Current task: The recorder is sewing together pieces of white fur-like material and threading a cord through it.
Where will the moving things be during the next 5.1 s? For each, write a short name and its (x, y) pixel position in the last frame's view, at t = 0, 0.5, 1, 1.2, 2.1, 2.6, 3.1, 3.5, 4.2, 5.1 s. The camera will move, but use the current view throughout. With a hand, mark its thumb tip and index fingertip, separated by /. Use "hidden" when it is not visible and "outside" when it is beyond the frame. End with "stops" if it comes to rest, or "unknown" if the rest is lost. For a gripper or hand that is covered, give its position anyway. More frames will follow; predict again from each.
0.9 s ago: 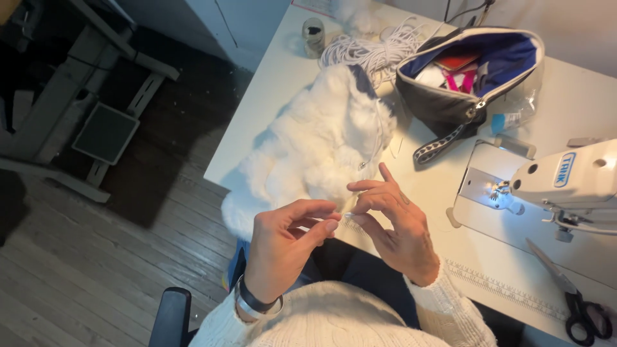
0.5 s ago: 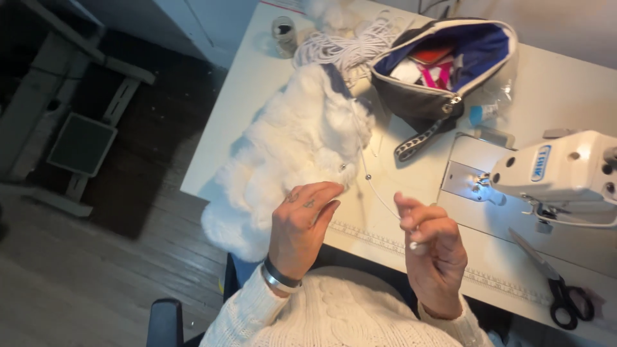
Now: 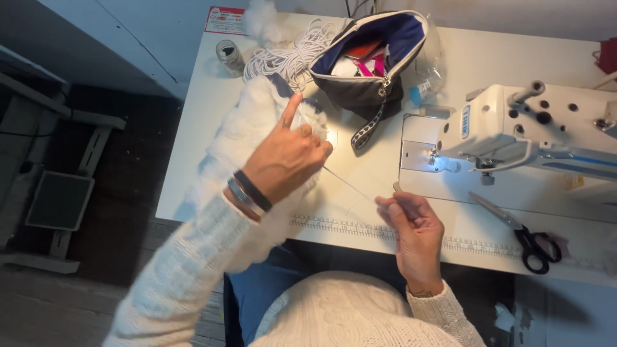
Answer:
short white cord: (347, 183) (327, 144) (338, 179) (350, 217) (350, 196) (345, 196) (352, 202) (353, 202) (344, 195) (325, 178)
small silver cord bead: hidden hidden hidden (345, 204) (350, 196) (348, 195) (349, 201) (351, 201) (335, 193) (318, 178)
left hand: (315, 148)/(313, 156) (314, 128)/(316, 127) (314, 147)/(324, 133) (334, 205)/(348, 192) (346, 194)/(356, 190) (342, 203)/(347, 189) (341, 210)/(346, 197) (340, 207)/(350, 193) (336, 202)/(337, 187) (318, 187)/(318, 172)
right hand: (390, 211)/(395, 196) (324, 175)/(318, 168) (359, 203)/(340, 207) (354, 204)/(342, 214) (357, 199)/(356, 193) (353, 201)/(359, 194) (354, 204)/(360, 194) (355, 205)/(362, 196) (346, 199)/(348, 193) (327, 187)/(327, 183)

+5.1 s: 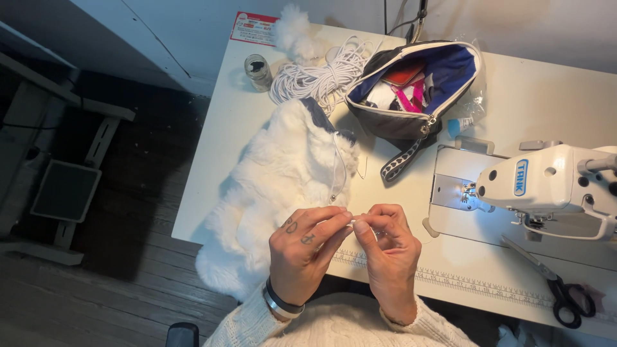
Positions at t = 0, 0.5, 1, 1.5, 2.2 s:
short white cord: (355, 221) (354, 230) (358, 235) (364, 239) hidden
left hand: (348, 233)/(350, 219) (346, 237)/(350, 224) (349, 243)/(355, 233) (354, 251)/(360, 238) (354, 253)/(362, 244)
right hand: (355, 228)/(355, 223) (350, 239)/(360, 218) (359, 239)/(364, 235) (363, 237)/(372, 238) (365, 246)/(363, 245)

